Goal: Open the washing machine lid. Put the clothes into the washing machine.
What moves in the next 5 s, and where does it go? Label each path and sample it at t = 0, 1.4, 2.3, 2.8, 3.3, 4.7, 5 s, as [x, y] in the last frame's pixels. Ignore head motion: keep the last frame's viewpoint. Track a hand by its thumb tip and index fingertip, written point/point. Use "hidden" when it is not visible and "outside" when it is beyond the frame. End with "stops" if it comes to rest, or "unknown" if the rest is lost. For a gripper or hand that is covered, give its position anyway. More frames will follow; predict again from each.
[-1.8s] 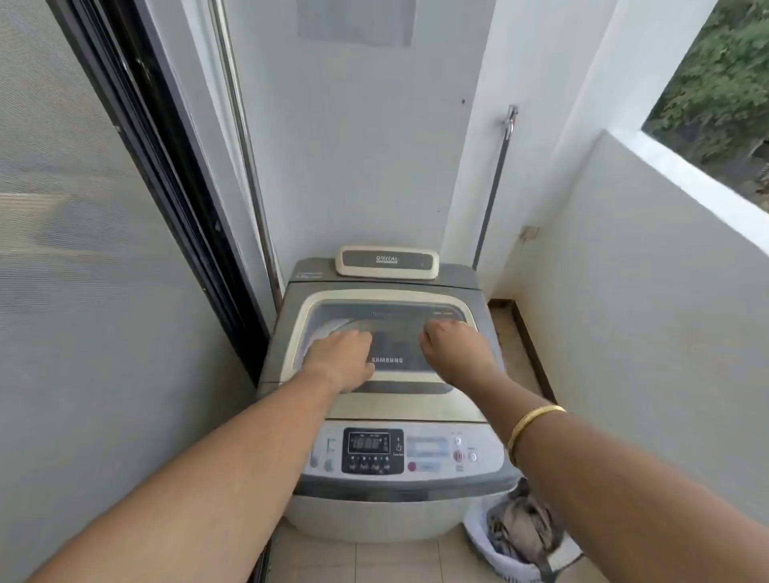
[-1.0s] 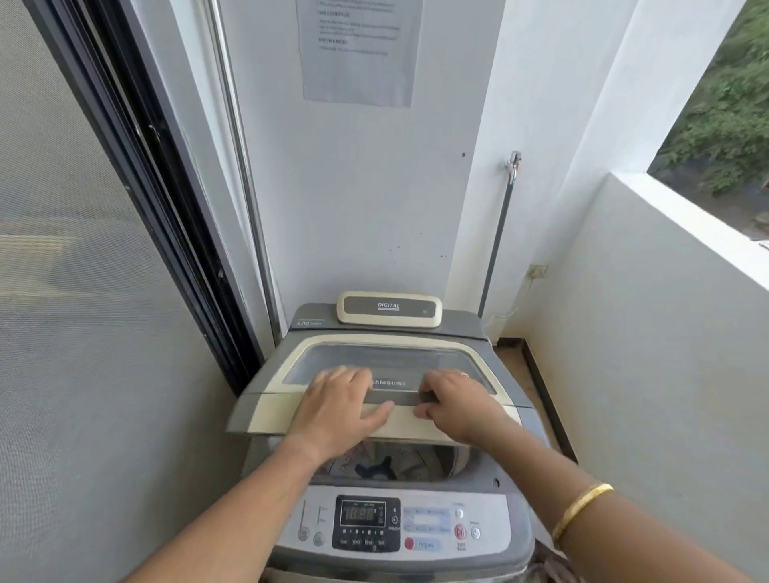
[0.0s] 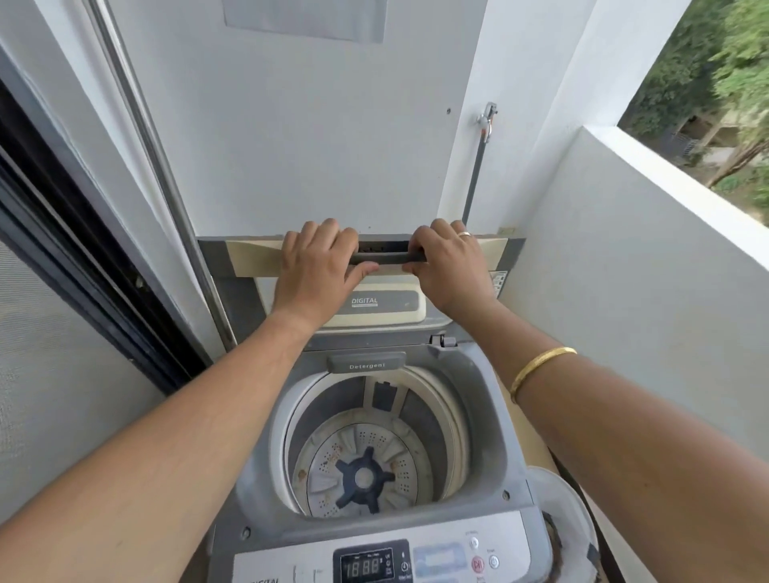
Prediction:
beige-brown garment: [530, 563] [530, 563] [507, 554] [557, 501] [514, 400] [359, 470] [359, 470]
left hand: [372, 265]/[342, 256] [581, 515]/[580, 521] [507, 548]/[493, 542] [557, 450]/[578, 485] [503, 372]/[501, 383] [585, 430]/[589, 433] [610, 482]/[617, 485]
right hand: [410, 267]/[420, 256] [605, 518]/[597, 514] [522, 548]/[524, 542] [600, 488]/[587, 473] [540, 397]/[553, 365] [594, 485]/[582, 471] [610, 513]/[600, 504]

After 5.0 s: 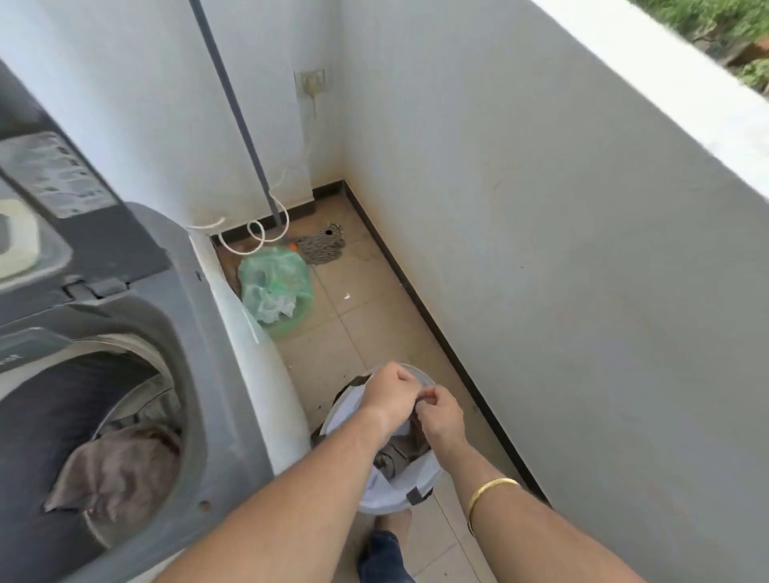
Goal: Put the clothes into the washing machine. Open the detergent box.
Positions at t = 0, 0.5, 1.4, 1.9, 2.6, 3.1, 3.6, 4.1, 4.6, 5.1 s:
beige-brown garment: [402, 451] [402, 451] [398, 429] [416, 402] outside outside [21, 525] stops
grey detergent drawer: [18, 351] [18, 351] [18, 351] [18, 351] [18, 351] [18, 351] [18, 351] [18, 351] [18, 351] outside
left hand: [410, 389]/[413, 393] [397, 423]/[384, 419] [392, 447]/[395, 447] [418, 409]/[419, 402] outside outside outside outside outside outside
right hand: [424, 414]/[416, 406] [403, 412]/[408, 402] [412, 413]/[410, 415] [413, 382]/[413, 395] outside outside outside outside outside/[27, 381] [14, 343]/[1, 359]

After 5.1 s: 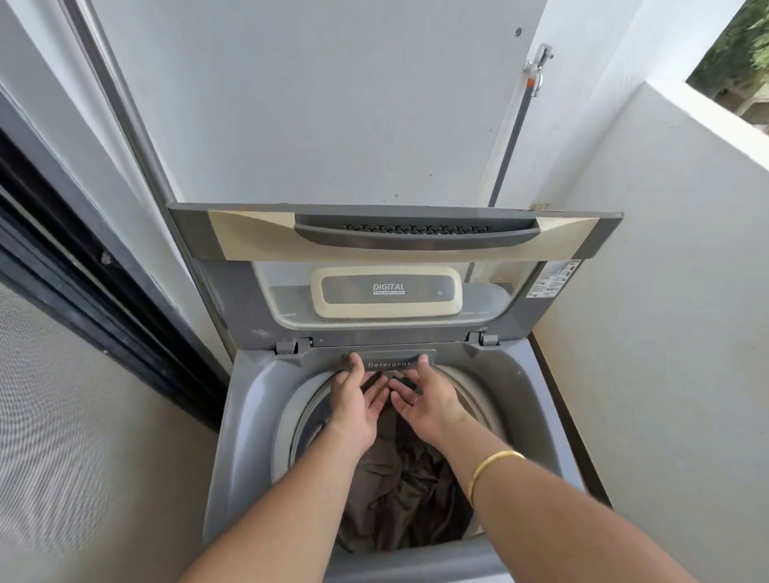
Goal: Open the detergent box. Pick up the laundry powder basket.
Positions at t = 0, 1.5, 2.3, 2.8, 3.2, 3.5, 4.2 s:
grey detergent drawer: [389, 362] [423, 388] stops
left hand: [355, 354]/[367, 360] [447, 429]/[458, 435] outside outside outside outside outside
right hand: [420, 357]/[401, 363] [480, 409]/[470, 410] outside outside outside outside outside

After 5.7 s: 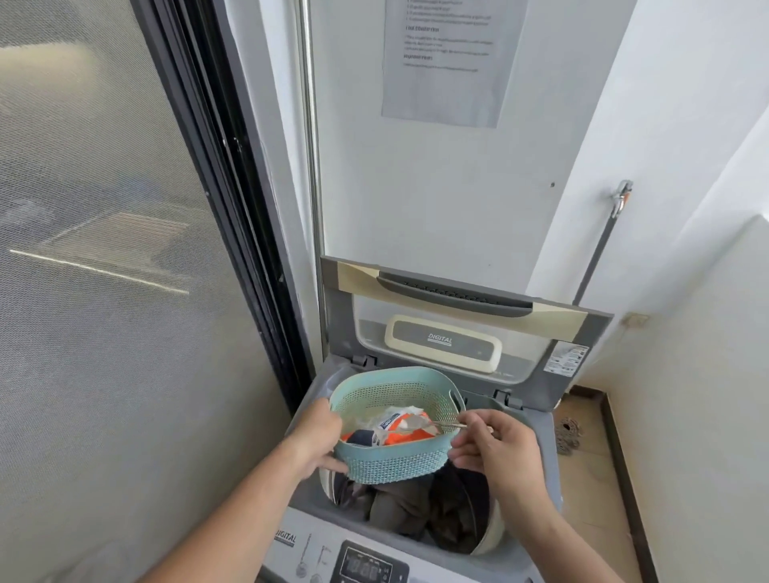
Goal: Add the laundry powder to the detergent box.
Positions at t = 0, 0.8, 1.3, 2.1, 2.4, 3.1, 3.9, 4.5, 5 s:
teal plastic basket with detergent packet: [395, 424] [359, 413] [334, 419] [344, 412] [362, 410] [376, 415] [366, 411] [349, 403] [332, 417]
metal spoon: [447, 426] [454, 381] [446, 394] [429, 392] [408, 411] [399, 415] [424, 409] [453, 384] [444, 396]
left hand: [329, 424]/[345, 408] [304, 418]/[322, 402] [275, 425]/[293, 411] [285, 419]/[300, 399] [301, 417]/[320, 400] [317, 410]/[333, 398] [301, 416]/[320, 400] [287, 412]/[304, 394] [273, 422]/[291, 408]
right hand: [470, 418]/[458, 423] [497, 378]/[486, 383] [475, 395]/[466, 394] [479, 395]/[463, 398] [448, 398]/[434, 409] [415, 407]/[413, 420] [454, 402]/[436, 407] [505, 379]/[489, 385] [477, 397]/[466, 398]

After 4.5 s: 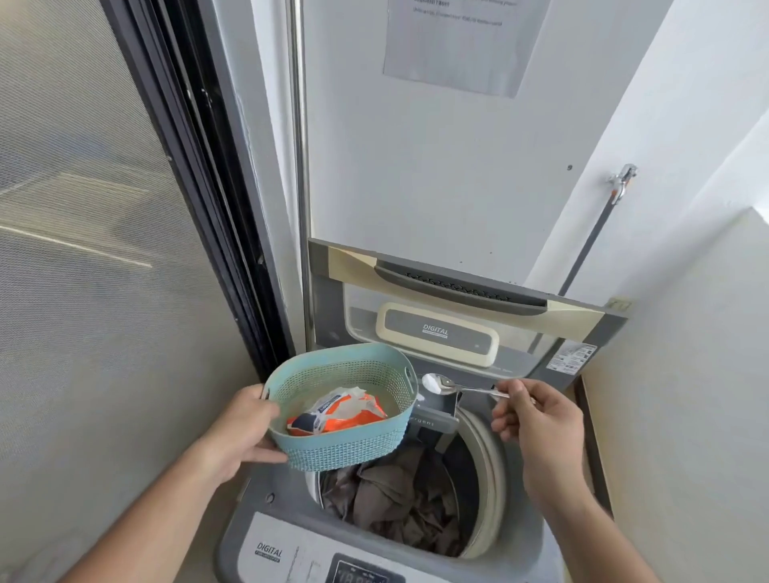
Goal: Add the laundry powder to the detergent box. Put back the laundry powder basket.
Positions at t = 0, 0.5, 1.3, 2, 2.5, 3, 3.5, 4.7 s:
teal plastic basket with detergent packet: [341, 406] [322, 418] [332, 417] [375, 410] [416, 431] [491, 441] outside hidden
metal spoon: [459, 388] [440, 393] [443, 394] [421, 428] [463, 445] [540, 497] stops
left hand: [271, 418]/[290, 396] [254, 428]/[275, 412] [260, 426]/[281, 408] [299, 417]/[316, 398] [343, 407]/[364, 393] [411, 396]/[442, 386] outside outside
right hand: [516, 385]/[499, 390] [476, 394]/[465, 396] [482, 403]/[471, 401] [484, 421]/[467, 431] [450, 432]/[461, 436] [590, 463]/[582, 489] outside unknown

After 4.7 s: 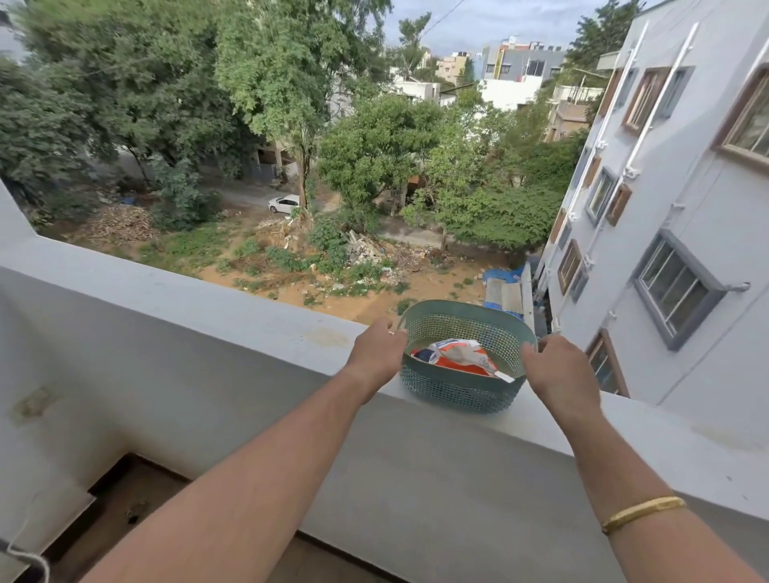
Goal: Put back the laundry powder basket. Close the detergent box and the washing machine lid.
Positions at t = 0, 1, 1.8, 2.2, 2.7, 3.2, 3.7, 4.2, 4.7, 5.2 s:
right hand: [532, 347]/[533, 361] outside outside outside outside unknown

